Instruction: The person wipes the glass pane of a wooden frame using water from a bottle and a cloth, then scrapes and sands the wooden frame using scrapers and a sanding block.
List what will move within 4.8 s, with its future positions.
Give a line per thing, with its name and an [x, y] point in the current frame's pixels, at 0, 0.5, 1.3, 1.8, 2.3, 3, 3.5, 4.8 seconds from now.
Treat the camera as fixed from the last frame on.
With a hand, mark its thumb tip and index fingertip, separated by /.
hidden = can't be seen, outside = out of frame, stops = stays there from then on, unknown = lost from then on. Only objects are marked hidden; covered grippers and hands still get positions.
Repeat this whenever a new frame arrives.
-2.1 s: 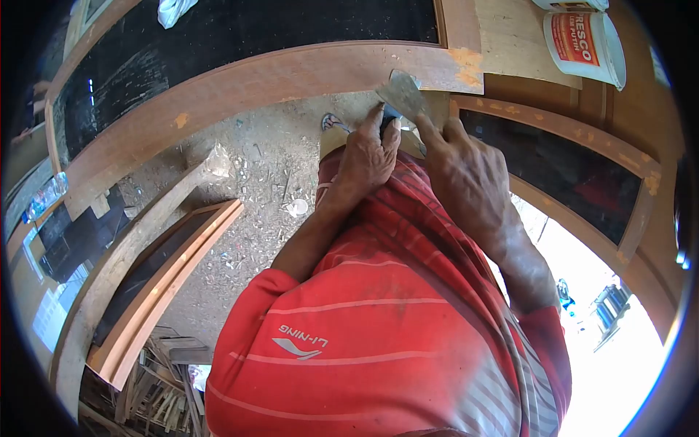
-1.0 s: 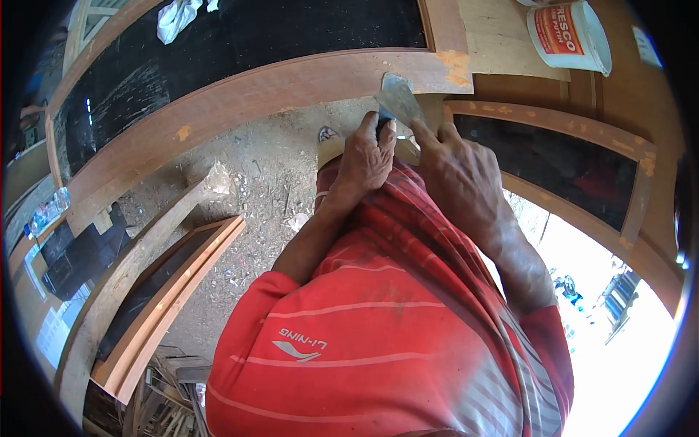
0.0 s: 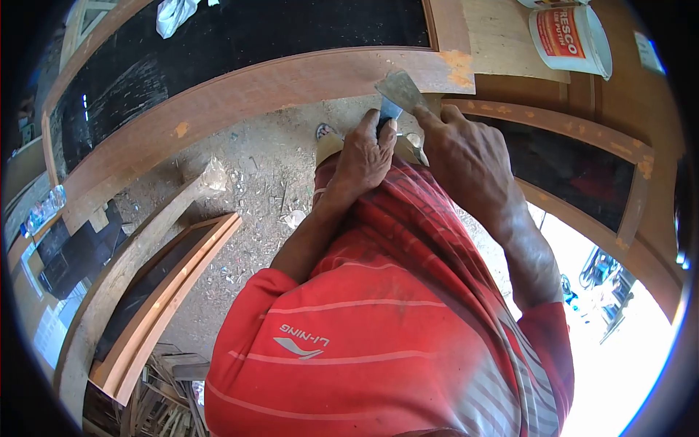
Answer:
wide metal putty knife with wooden handle: [405, 94] [446, 51] [495, 25] [495, 25] [495, 25] [495, 25] hidden hidden
small flat steel scraper blade: [390, 111] [400, 104] [334, 57] [303, 61] [173, 71] [148, 94] [134, 99] [139, 104]
left hand: [393, 127]/[386, 127] [391, 133]/[386, 122] [354, 59]/[359, 43] [135, 171]/[153, 152] [83, 187]/[87, 207] [80, 176]/[76, 196] stops
right hand: [438, 142]/[432, 117] [473, 93]/[463, 69] [388, 104]/[379, 100] [313, 70]/[295, 64] [198, 75]/[184, 65] [166, 84]/[150, 89] [147, 87]/[138, 87] [151, 93]/[147, 94]

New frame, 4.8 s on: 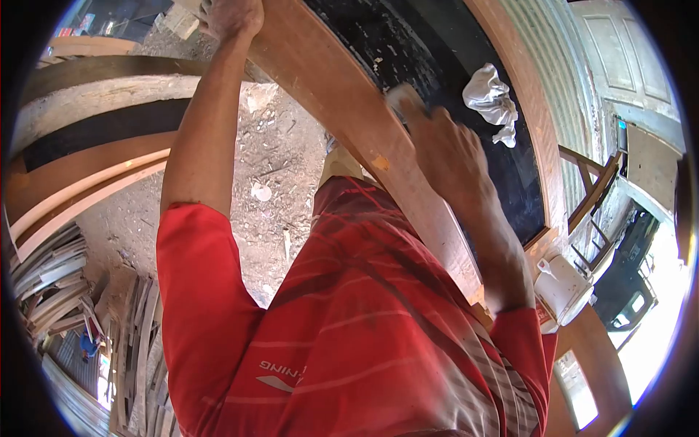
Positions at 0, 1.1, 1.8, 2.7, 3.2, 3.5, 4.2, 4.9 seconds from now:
small flat steel scraper blade: [403, 101] [415, 116] [421, 124] [401, 94] [401, 89] [390, 73] [399, 85] [402, 85]
right hand: [426, 132]/[415, 108] [439, 148]/[426, 126] [442, 157]/[431, 133] [426, 126]/[414, 105] [428, 115]/[411, 94] [417, 102]/[399, 80] [422, 111]/[403, 88] [416, 112]/[410, 91]

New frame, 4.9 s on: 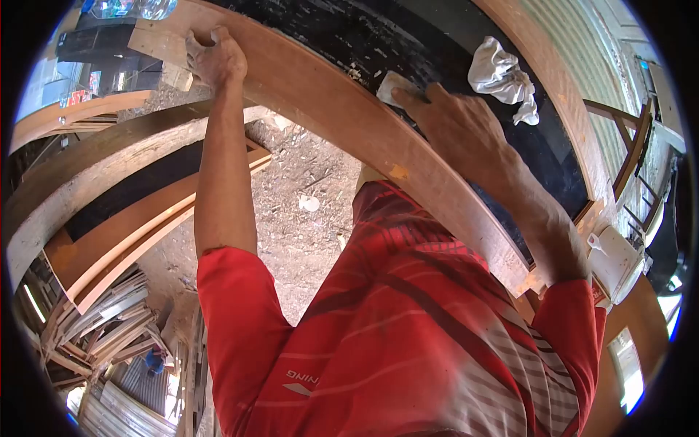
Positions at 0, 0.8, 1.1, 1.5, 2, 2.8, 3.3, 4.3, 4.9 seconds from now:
small flat steel scraper blade: [396, 90] [349, 56] [333, 46] [290, 22] [341, 42] [406, 101] [371, 75] [330, 45] [432, 111]
left hand: [218, 30]/[188, 35] [219, 28]/[188, 36] [218, 27]/[188, 35] [217, 27]/[188, 34] [218, 29]/[188, 35] [217, 29]/[189, 36] [221, 27]/[190, 32] [240, 27]/[199, 25] [237, 28]/[200, 26]
right hand: [419, 114]/[407, 94] [370, 79]/[360, 59] [353, 60]/[343, 45] [311, 35]/[307, 28] [378, 60]/[354, 47] [434, 130]/[417, 107] [406, 104]/[381, 82] [356, 71]/[338, 49] [442, 146]/[433, 112]

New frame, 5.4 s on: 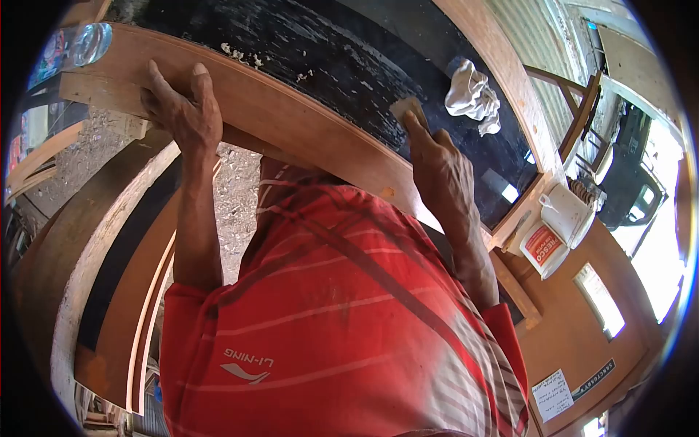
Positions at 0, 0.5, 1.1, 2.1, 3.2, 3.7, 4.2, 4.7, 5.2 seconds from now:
small flat steel scraper blade: [407, 111] [420, 124] [407, 78] [419, 137] [402, 124] [407, 143] [398, 138] [370, 120] [256, 65]
left hand: [203, 66]/[152, 64] [205, 69]/[151, 63] [205, 70]/[152, 61] [203, 72]/[149, 64] [151, 40]/[118, 83] unknown
right hand: [423, 147]/[412, 117] [430, 152]/[422, 126] [424, 112]/[414, 88] [433, 161]/[422, 141] [422, 153]/[409, 132] [432, 170]/[416, 149] [424, 160]/[410, 142] [400, 144]/[379, 124] [277, 84]/[264, 67]

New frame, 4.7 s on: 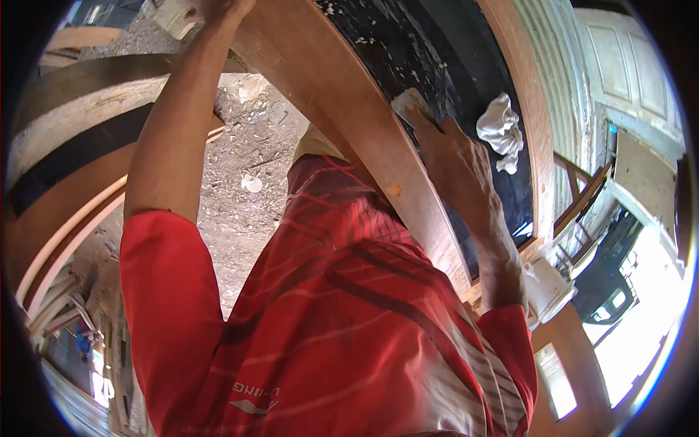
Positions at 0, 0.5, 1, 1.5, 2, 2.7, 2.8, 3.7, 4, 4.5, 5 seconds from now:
small flat steel scraper blade: [410, 105] [334, 5] outside outside outside outside outside outside outside outside outside
right hand: [430, 138]/[416, 112] [346, 27]/[339, 12] outside outside [351, 16]/outside outside [331, 0]/outside outside outside outside outside

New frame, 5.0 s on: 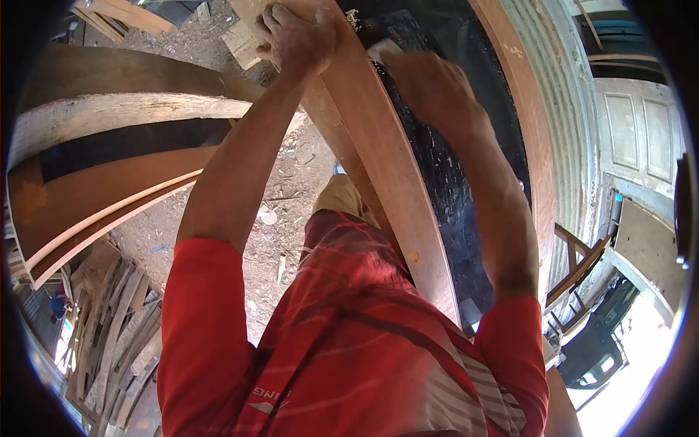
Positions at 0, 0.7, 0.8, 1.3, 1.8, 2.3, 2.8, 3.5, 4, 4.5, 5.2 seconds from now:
small flat steel scraper blade: [383, 51] [376, 29] [376, 26] [369, 17] [383, 36] [372, 29] [414, 87] [394, 37] [402, 68] [394, 68] [401, 95]
right hand: [405, 70]/[395, 61] [388, 43]/[391, 46] [393, 35]/[395, 40] [386, 29]/[377, 27] [394, 37]/[391, 34] [390, 34]/[392, 35] [428, 101]/[424, 100] [413, 50]/[410, 48] [417, 81]/[410, 71] [402, 79]/[398, 72] [414, 99]/[411, 92]

